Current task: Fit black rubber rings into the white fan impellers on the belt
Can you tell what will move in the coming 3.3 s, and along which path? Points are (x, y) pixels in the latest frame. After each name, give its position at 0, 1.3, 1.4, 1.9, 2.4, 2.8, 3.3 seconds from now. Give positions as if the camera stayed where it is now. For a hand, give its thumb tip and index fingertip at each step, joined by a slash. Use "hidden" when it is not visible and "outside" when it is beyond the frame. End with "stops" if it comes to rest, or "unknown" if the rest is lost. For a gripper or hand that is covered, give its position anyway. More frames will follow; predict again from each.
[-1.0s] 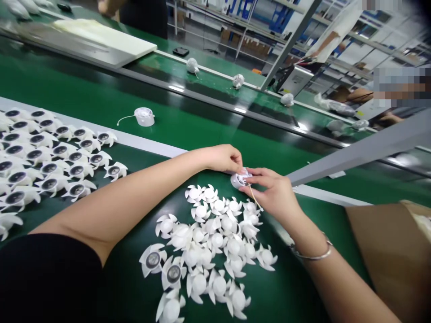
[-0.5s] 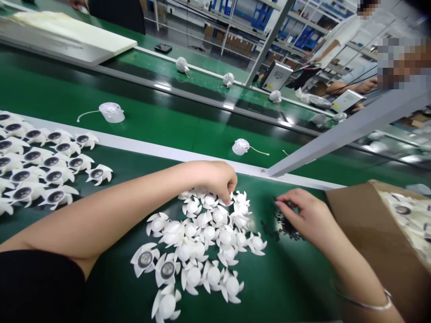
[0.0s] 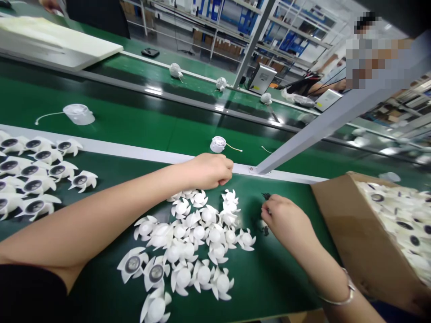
white fan impeller: hidden (216, 173) (216, 172) (216, 176) (213, 178) (213, 178) (209, 178)
white round fan housing with wire: hidden (252, 146) (252, 146) (244, 146) (247, 154) (219, 172) (214, 174)
left hand: (215, 179)/(219, 185) (216, 187)/(226, 170) (216, 186)/(226, 169) (216, 188)/(229, 167) (225, 155)/(221, 154) (223, 157)/(220, 155) (217, 166)/(218, 165)
right hand: (266, 208)/(268, 217) (219, 178)/(218, 178) (219, 179)/(217, 178) (242, 150)/(235, 138) (237, 152)/(245, 149) (217, 186)/(219, 176) (219, 183)/(217, 176)

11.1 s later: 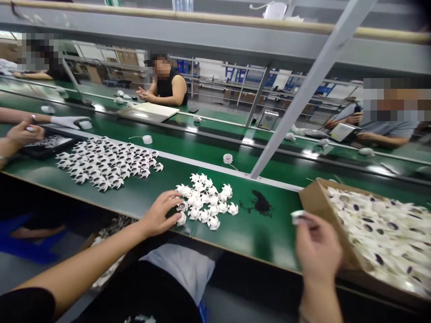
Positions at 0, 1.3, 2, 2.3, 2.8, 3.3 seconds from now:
white fan impeller: (300, 217) (234, 216) stops
white round fan housing with wire: (228, 159) (228, 159) (228, 159) (228, 159) (228, 159) (190, 159)
left hand: (178, 212)/(184, 201) (211, 173)/(215, 172) (212, 176)/(217, 170) (212, 176)/(216, 170) (213, 177)/(217, 170) (212, 178)/(219, 166)
right hand: (302, 223)/(305, 216) (244, 199)/(245, 202) (216, 173)/(215, 174) (216, 173)/(216, 174) (215, 158)/(213, 156) (179, 147)/(181, 143)

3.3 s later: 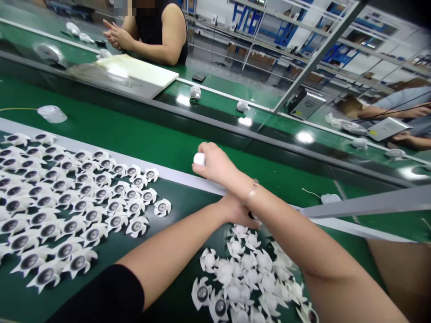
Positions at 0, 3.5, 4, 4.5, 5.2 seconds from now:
white round fan housing with wire: (199, 160) (158, 130) stops

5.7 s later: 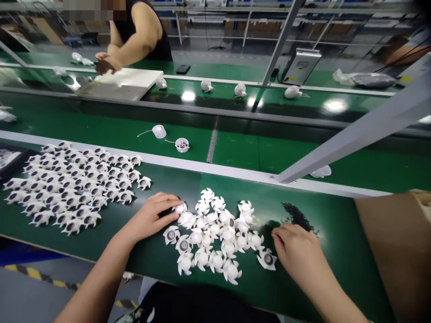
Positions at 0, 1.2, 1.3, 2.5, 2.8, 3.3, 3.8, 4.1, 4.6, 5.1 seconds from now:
white fan impeller: (180, 208) (196, 187) (196, 187) (191, 182) (189, 181) (190, 182) (189, 179) (191, 183) hidden hidden
white round fan housing with wire: (182, 144) (182, 144) (182, 144) (154, 139) (207, 134) (208, 174) (203, 171) (195, 178) (211, 158) (219, 152)
left hand: (177, 215)/(184, 204) (190, 191)/(194, 183) (190, 191)/(194, 183) (187, 189)/(188, 181) (184, 186)/(188, 174) (184, 175)/(188, 170) (179, 164)/(186, 167) (187, 175)/(189, 172) (192, 182)/(200, 178) (201, 192)/(213, 194)
right hand: (277, 233)/(274, 237) (196, 187)/(198, 189) (196, 187)/(198, 189) (123, 146)/(130, 138) (166, 141)/(169, 132) (189, 185)/(186, 181) (191, 180)/(191, 176) (191, 187)/(189, 182) (214, 164)/(217, 159) (276, 214)/(275, 213)

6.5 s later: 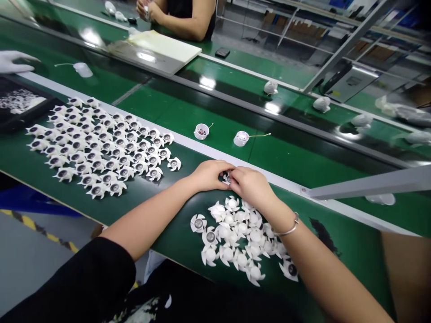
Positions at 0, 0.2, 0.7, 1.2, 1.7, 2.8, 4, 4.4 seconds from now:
white round fan housing with wire: (201, 131) (201, 131) (201, 131) (186, 121) (265, 173) (229, 177) (241, 141) (241, 141)
right hand: (232, 179)/(231, 179) (232, 181)/(230, 179) (234, 154)/(230, 147) (190, 131)/(185, 132) (270, 163)/(263, 163) (229, 186)/(227, 181) (312, 250)/(305, 246) (302, 241)/(295, 238)

